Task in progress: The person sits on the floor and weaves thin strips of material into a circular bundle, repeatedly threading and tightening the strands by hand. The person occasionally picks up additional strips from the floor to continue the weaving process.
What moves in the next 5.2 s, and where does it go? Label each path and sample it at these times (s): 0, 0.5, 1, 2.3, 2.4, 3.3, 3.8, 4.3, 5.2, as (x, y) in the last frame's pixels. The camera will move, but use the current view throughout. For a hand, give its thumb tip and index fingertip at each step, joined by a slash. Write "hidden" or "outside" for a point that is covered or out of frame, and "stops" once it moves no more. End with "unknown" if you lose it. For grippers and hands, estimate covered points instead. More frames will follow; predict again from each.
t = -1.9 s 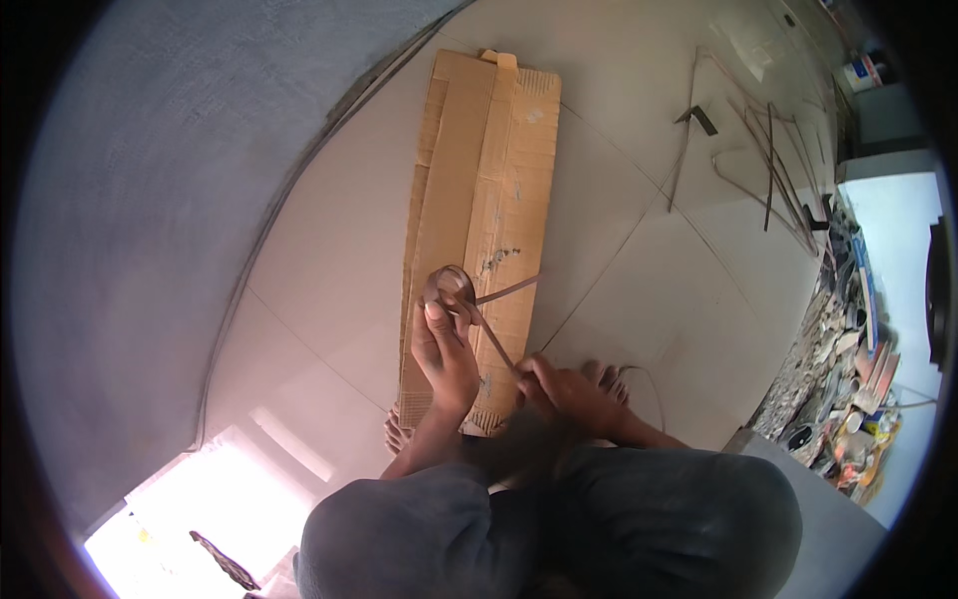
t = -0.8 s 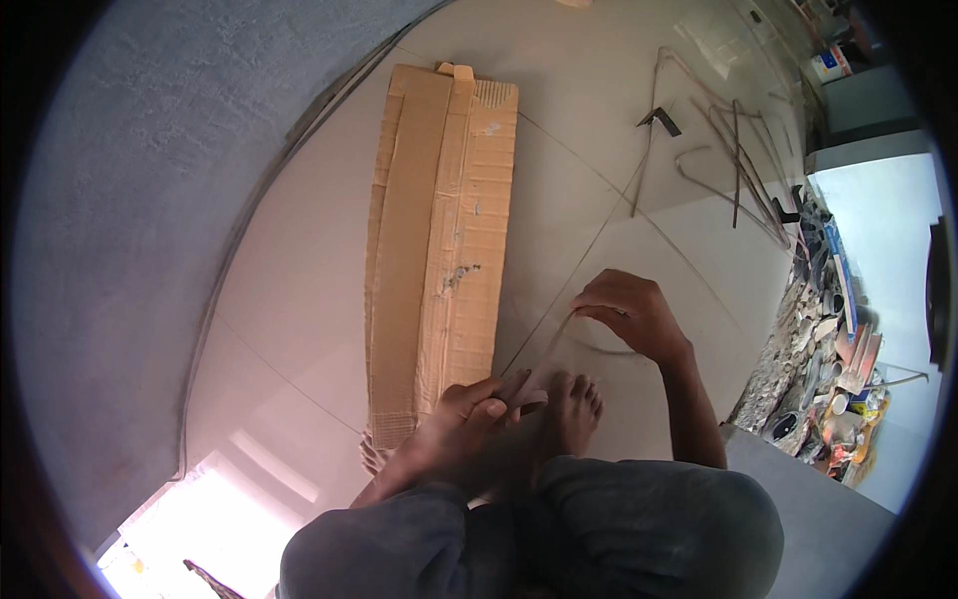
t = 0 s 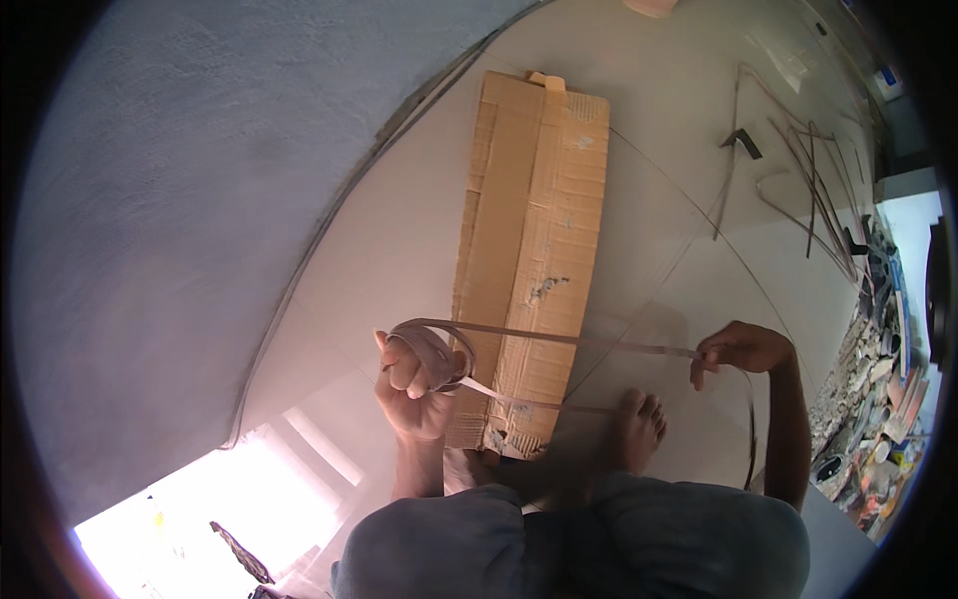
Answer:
coiled bundle of brown strips: (431, 356) (500, 352) (465, 374) (539, 369) (535, 374) (544, 401) (493, 337) (565, 367) (524, 421)
left hand: (370, 334)/(380, 371) (442, 323)/(465, 356) (406, 359)/(419, 389) (564, 391)/(553, 383) (557, 398)/(545, 389) (508, 366)/(526, 400) (451, 323)/(480, 332) (576, 379)/(577, 368) (474, 396)/(488, 430)
right hand: (703, 357)/(704, 374) (681, 305)/(713, 259) (593, 281)/(583, 243) (615, 367)/(606, 395) (632, 374)/(630, 399) (616, 362)/(606, 333) (552, 440)/(549, 433) (599, 378)/(590, 409) (635, 361)/(623, 362)

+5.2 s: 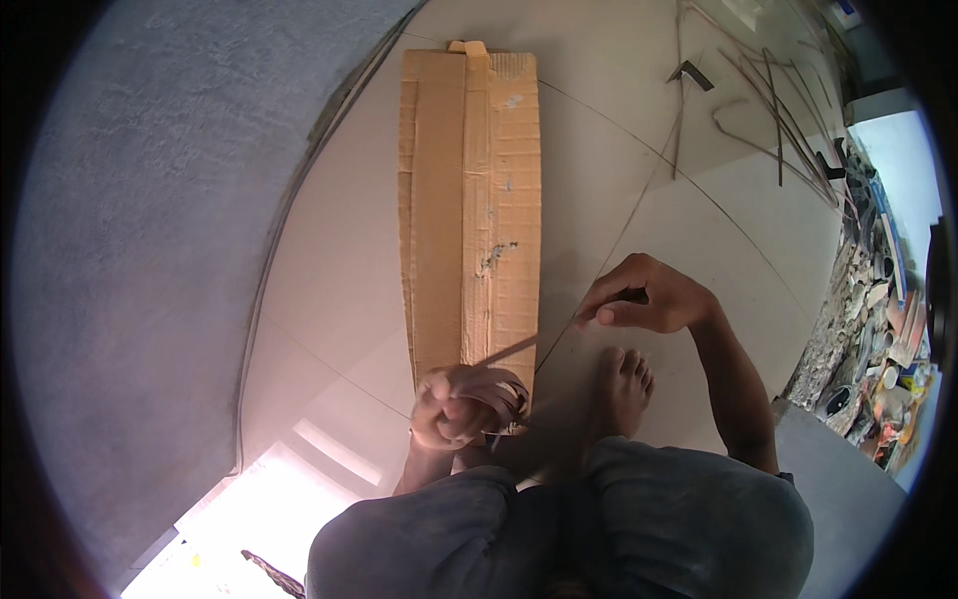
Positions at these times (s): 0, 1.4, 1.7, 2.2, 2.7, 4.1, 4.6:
coiled bundle of brown strips: (486, 398) (524, 363) (535, 377) (504, 355) (475, 337) (506, 343) (500, 328)
long thin brown strip: (678, 18) (678, 18) (678, 18) (678, 18) (681, 72) (683, 211) (681, 205)
black L-shaped bracket: (692, 72) (692, 72) (692, 72) (692, 72) (693, 94) (622, 219) (622, 219)
left hand: (430, 380)/(453, 412) (519, 357)/(537, 356) (525, 368)/(530, 385) (490, 359)/(492, 381) (451, 326)/(479, 309) (487, 348)/(521, 354) (500, 339)/(511, 344)
right hand: (595, 320)/(585, 322) (546, 386)/(537, 373) (555, 351)/(546, 346) (693, 177)/(673, 141) (632, 197)/(631, 186) (576, 382)/(574, 379) (558, 391)/(543, 359)

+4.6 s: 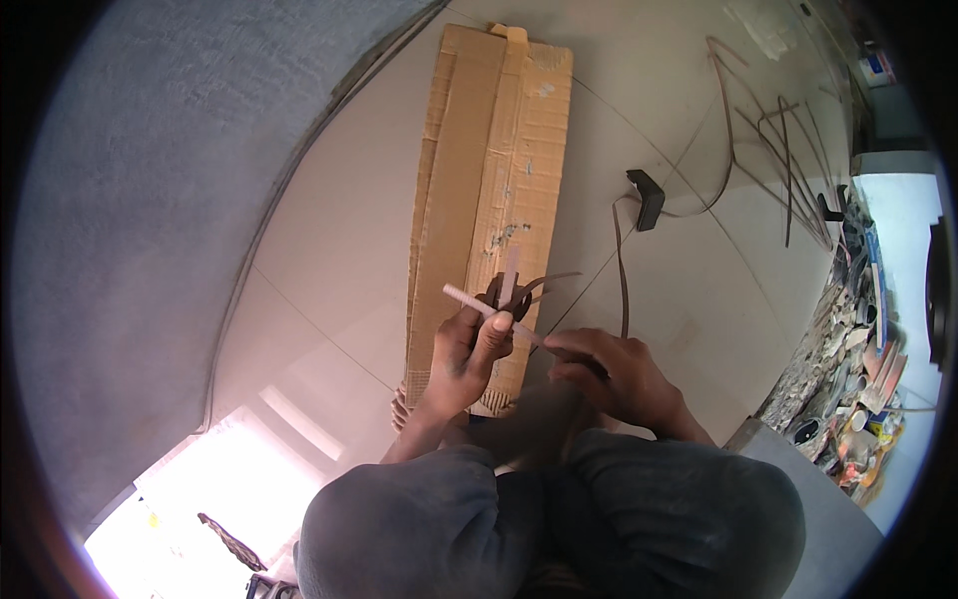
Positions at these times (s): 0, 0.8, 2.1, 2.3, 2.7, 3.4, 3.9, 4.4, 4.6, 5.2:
coiled bundle of brown strips: (507, 304) (507, 322) (525, 316) (525, 319) (528, 325) (530, 332) (540, 340) (539, 350) stops
long thin brown strip: (698, 211) (693, 222) (701, 230) (699, 233) (692, 244) (632, 212) (631, 180) (616, 161) (617, 157) (605, 163)
left hand: (508, 314)/(515, 322) (550, 356)/(554, 335) (525, 331)/(529, 329) (530, 338)/(529, 342) (544, 355)/(542, 339) (534, 344)/(539, 344) (538, 334)/(550, 339) (545, 355)/(555, 353) (550, 366)/(561, 360) (559, 379)/(563, 358)
right hand: (560, 373)/(550, 338) (546, 331)/(552, 328) (561, 342)/(555, 338) (568, 341)/(557, 329) (595, 351)/(585, 324) (572, 349)/(566, 335) (560, 366)/(552, 351) (561, 353)/(560, 340) (563, 326)/(564, 323) (543, 331)/(543, 323)

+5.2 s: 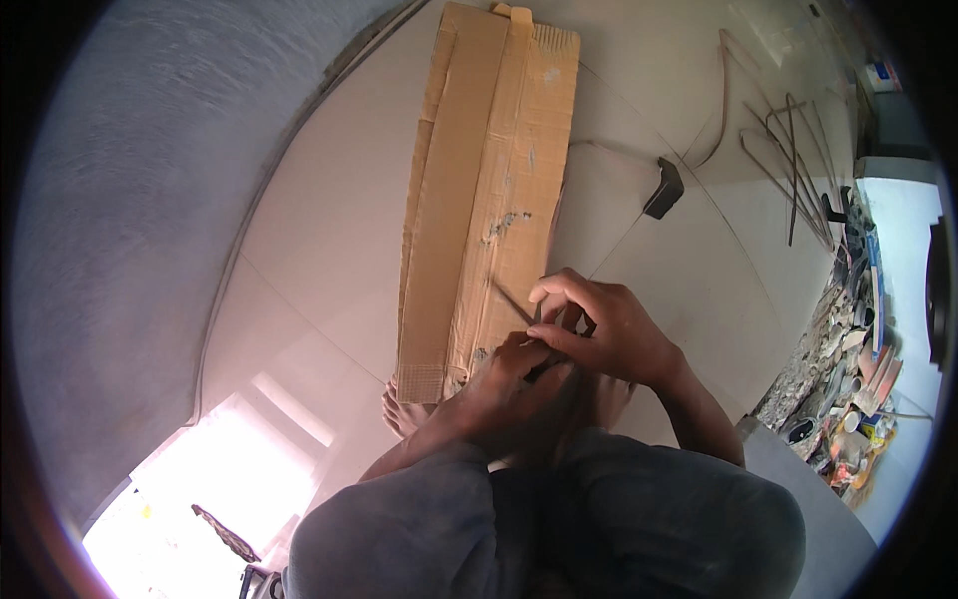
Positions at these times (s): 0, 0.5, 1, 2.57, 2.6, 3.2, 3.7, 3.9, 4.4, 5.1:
coiled bundle of brown strips: (545, 341) (541, 353) (544, 345) (529, 319) (528, 319) (519, 312) (514, 315) (516, 319) (523, 325) (544, 354)
long thin brown strip: (621, 150) (624, 156) (636, 162) (642, 175) (643, 174) (638, 168) (627, 165) (627, 166) (624, 167) (657, 231)
black L-shaped bracket: (666, 187) (666, 187) (666, 187) (666, 187) (666, 187) (666, 187) (666, 187) (666, 187) (666, 187) (680, 225)
left hand: (559, 377)/(563, 355) (555, 378)/(555, 361) (556, 377)/(562, 361) (523, 315)/(526, 331) (524, 315)/(527, 329) (511, 312)/(515, 329) (526, 350)/(519, 338) (528, 358)/(524, 338) (539, 375)/(538, 362) (549, 396)/(543, 386)
right hand: (545, 327)/(544, 318) (560, 357)/(561, 340) (558, 356)/(549, 340) (546, 345)/(551, 334) (547, 345)/(551, 334) (548, 342)/(549, 352) (549, 358)/(553, 384) (550, 355)/(558, 385) (566, 333)/(574, 338) (520, 266)/(559, 250)

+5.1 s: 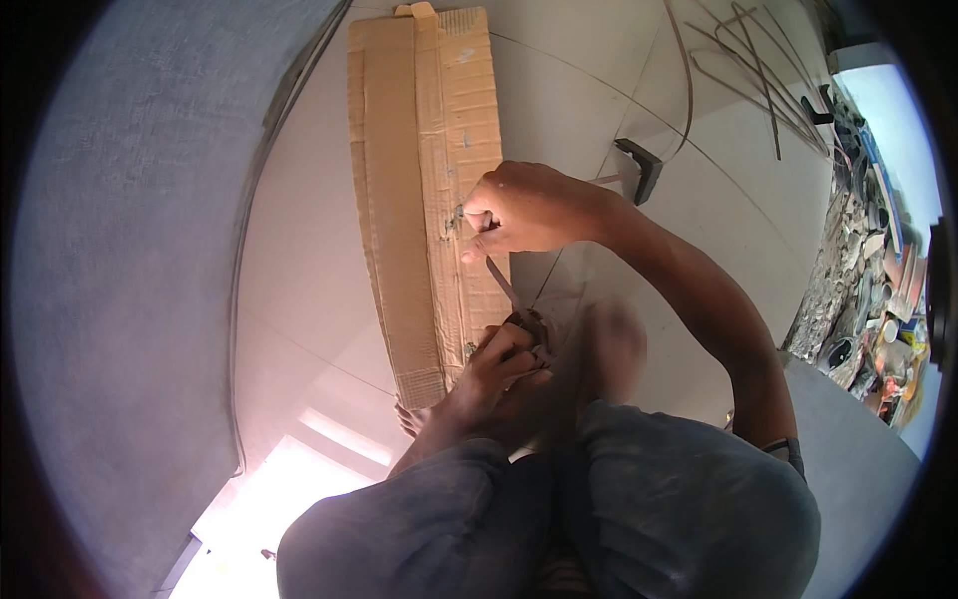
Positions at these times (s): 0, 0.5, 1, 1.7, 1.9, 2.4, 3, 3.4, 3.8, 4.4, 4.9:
coiled bundle of brown strips: (528, 335) (487, 343) (504, 291) (505, 267) (479, 259) (473, 266) (474, 279) (504, 318) (539, 335) (541, 322) (511, 320)
long thin brown strip: (611, 180) (635, 172) (696, 213) (712, 219) (732, 235) (718, 232) (710, 241) (684, 217) (677, 192) (618, 110) (584, 105)
black L-shaped bracket: (644, 166) (620, 194) (694, 244) (709, 279) stops
left hand: (544, 376)/(533, 368) (513, 325)/(520, 326) (496, 291)/(518, 279) (486, 266)/(514, 254) (444, 262)/(482, 245) (435, 269)/(471, 250) (424, 283)/(461, 276) (456, 309)/(492, 325) (520, 330)/(543, 345) (520, 313)/(543, 328) (493, 306)/(517, 301)
right hand: (473, 255)/(510, 228) (437, 312)/(490, 291) (575, 311)/(579, 318) (580, 312)/(574, 314) (551, 337)/(555, 329) (548, 355)/(542, 347) (557, 294)/(555, 286) (544, 265)/(522, 250) (538, 231)/(527, 226) (534, 261)/(535, 188) (511, 315)/(503, 256)

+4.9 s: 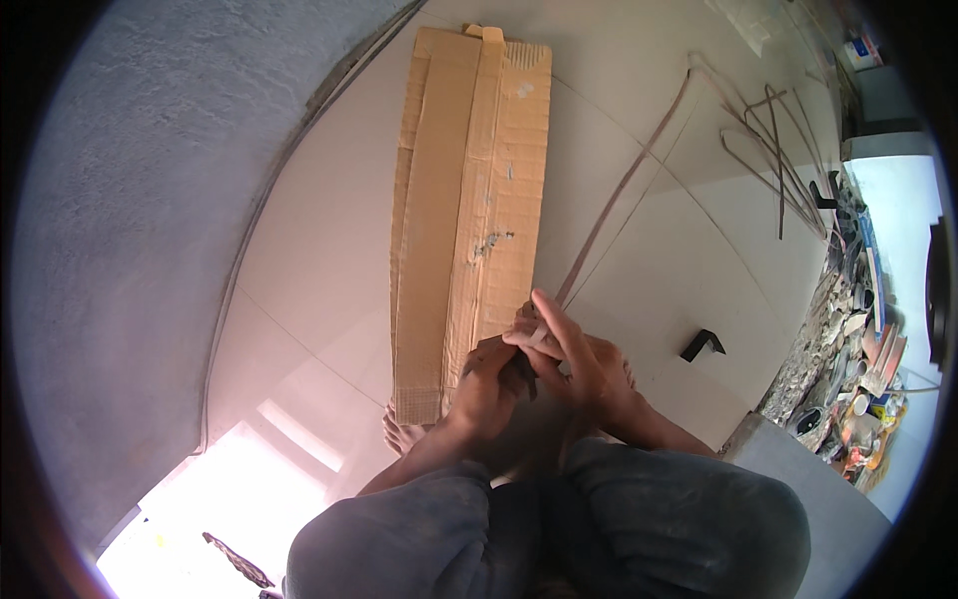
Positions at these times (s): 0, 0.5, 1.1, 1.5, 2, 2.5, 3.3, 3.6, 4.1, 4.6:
coiled bundle of brown strips: (524, 352) (527, 334) (518, 342) (485, 314) (453, 294) (430, 285) (531, 355) (546, 351) (534, 305) (522, 298)
long thin brown strip: (633, 168) (651, 188) (658, 203) (671, 224) (670, 258) (698, 271) (625, 213) (629, 167) (696, 264) (708, 294)
left hand: (509, 336)/(532, 335) (502, 335)/(533, 337) (498, 333)/(529, 343) (466, 313)/(502, 308) (459, 336)/(484, 302) (425, 346)/(463, 299) (522, 394)/(544, 395) (549, 384)/(568, 366) (545, 318)/(552, 323) (538, 311)/(551, 307)
right hand: (532, 348)/(541, 292) (528, 376)/(531, 357) (529, 397)/(513, 383) (560, 392)/(548, 385) (568, 388)/(568, 369) (508, 383)/(492, 396) (590, 281)/(564, 251) (581, 277)/(561, 260) (566, 306)/(584, 280) (566, 331)/(556, 329)

